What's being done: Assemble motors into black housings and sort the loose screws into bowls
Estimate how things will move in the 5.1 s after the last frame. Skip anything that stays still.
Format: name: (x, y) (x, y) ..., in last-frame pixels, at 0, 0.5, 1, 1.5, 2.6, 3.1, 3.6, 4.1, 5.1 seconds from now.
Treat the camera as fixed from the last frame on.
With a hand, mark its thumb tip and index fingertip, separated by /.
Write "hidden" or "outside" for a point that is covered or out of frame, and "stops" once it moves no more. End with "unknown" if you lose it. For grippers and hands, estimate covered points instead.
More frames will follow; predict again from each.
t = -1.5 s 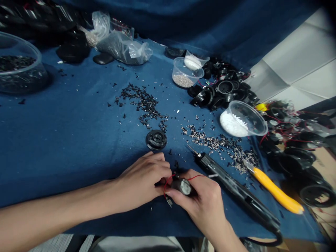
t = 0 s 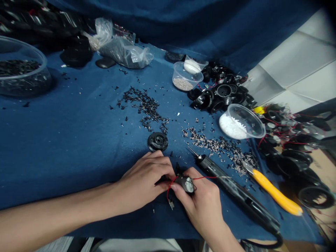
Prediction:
small silver motor with red and black wires: (185, 183) (183, 185) (182, 186) (182, 185) (182, 180) (177, 184) (180, 191) (177, 188) (178, 179)
left hand: (173, 182)/(172, 185) (173, 184)/(172, 187) (170, 183)/(168, 187) (169, 181)/(165, 187) (176, 185)/(186, 168) (173, 188)/(181, 168) (177, 204)/(185, 175) (173, 197)/(179, 173) (176, 192)/(179, 169)
right hand: (172, 182)/(181, 186) (171, 183)/(181, 190) (171, 181)/(180, 190) (171, 179)/(181, 190) (175, 177)/(180, 178) (171, 180)/(180, 180) (173, 192)/(183, 185) (171, 191)/(182, 185) (173, 180)/(179, 176)

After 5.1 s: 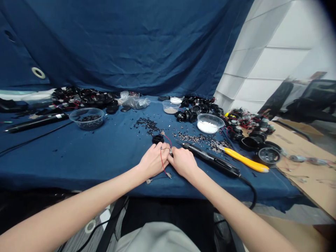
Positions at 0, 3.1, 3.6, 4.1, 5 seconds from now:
small silver motor with red and black wires: (171, 153) hidden hidden (165, 148) (161, 154)

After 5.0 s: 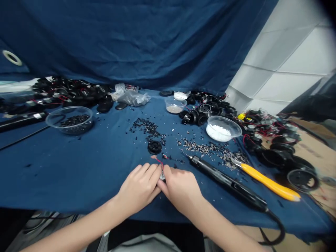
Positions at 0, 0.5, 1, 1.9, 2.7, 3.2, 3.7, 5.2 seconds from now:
small silver motor with red and black wires: (162, 176) (164, 178) (169, 178) (166, 176) (166, 178) (169, 177) (179, 177) (177, 179)
left hand: (160, 180)/(161, 170) (167, 183)/(165, 172) (171, 185)/(168, 173) (164, 185)/(167, 167) (161, 180)/(167, 164) (161, 182)/(168, 167) (171, 188)/(169, 168) (178, 199)/(176, 169)

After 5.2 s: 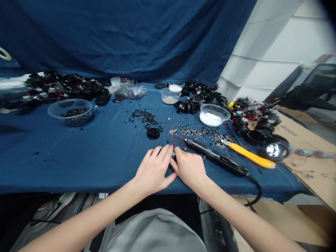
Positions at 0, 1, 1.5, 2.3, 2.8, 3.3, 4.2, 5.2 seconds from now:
small silver motor with red and black wires: (174, 156) (176, 163) (176, 167) (178, 164) (201, 173) (196, 194) (187, 203) (148, 156)
left hand: (175, 170)/(172, 147) (177, 187)/(177, 153) (178, 185)/(175, 156) (180, 187)/(177, 161) (180, 191)/(182, 185) (182, 204)/(187, 210) (189, 217)/(189, 229) (151, 166)/(152, 172)
right hand: (170, 155)/(176, 155) (174, 164)/(178, 162) (173, 166)/(179, 161) (173, 165)/(178, 160) (199, 165)/(198, 179) (178, 209)/(192, 200) (178, 212)/(177, 184) (194, 194)/(191, 168)

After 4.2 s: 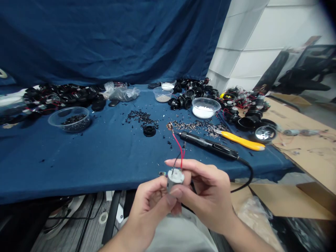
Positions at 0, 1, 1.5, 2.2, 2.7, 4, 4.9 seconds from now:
small silver motor with red and black wires: (175, 181) (143, 150) (207, 126) (160, 131) (159, 134) hidden hidden
round black plastic housing: (149, 131) (149, 131) (149, 131) (152, 135) (153, 136) (147, 133) (181, 175)
left hand: (177, 191)/(180, 203) (147, 158)/(149, 163) (156, 135)/(149, 126) (157, 141)/(156, 129) (157, 141)/(156, 131) (169, 141)/(155, 118) (196, 187)/(204, 154)
right hand: (167, 188)/(164, 165) (188, 179)/(185, 157) (209, 114)/(197, 127) (155, 134)/(159, 131) (154, 137)/(158, 134) (165, 133)/(161, 135) unknown

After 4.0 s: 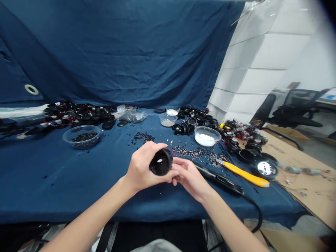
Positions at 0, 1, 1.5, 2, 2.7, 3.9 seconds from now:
round black plastic housing: (161, 162) (194, 211) (197, 214) (183, 185) (144, 153) (154, 155)
left hand: (178, 172)/(168, 149) (208, 226)/(215, 193) (204, 240)/(216, 206) (199, 204)/(196, 167) (140, 154)/(150, 147) (159, 169)/(159, 159)

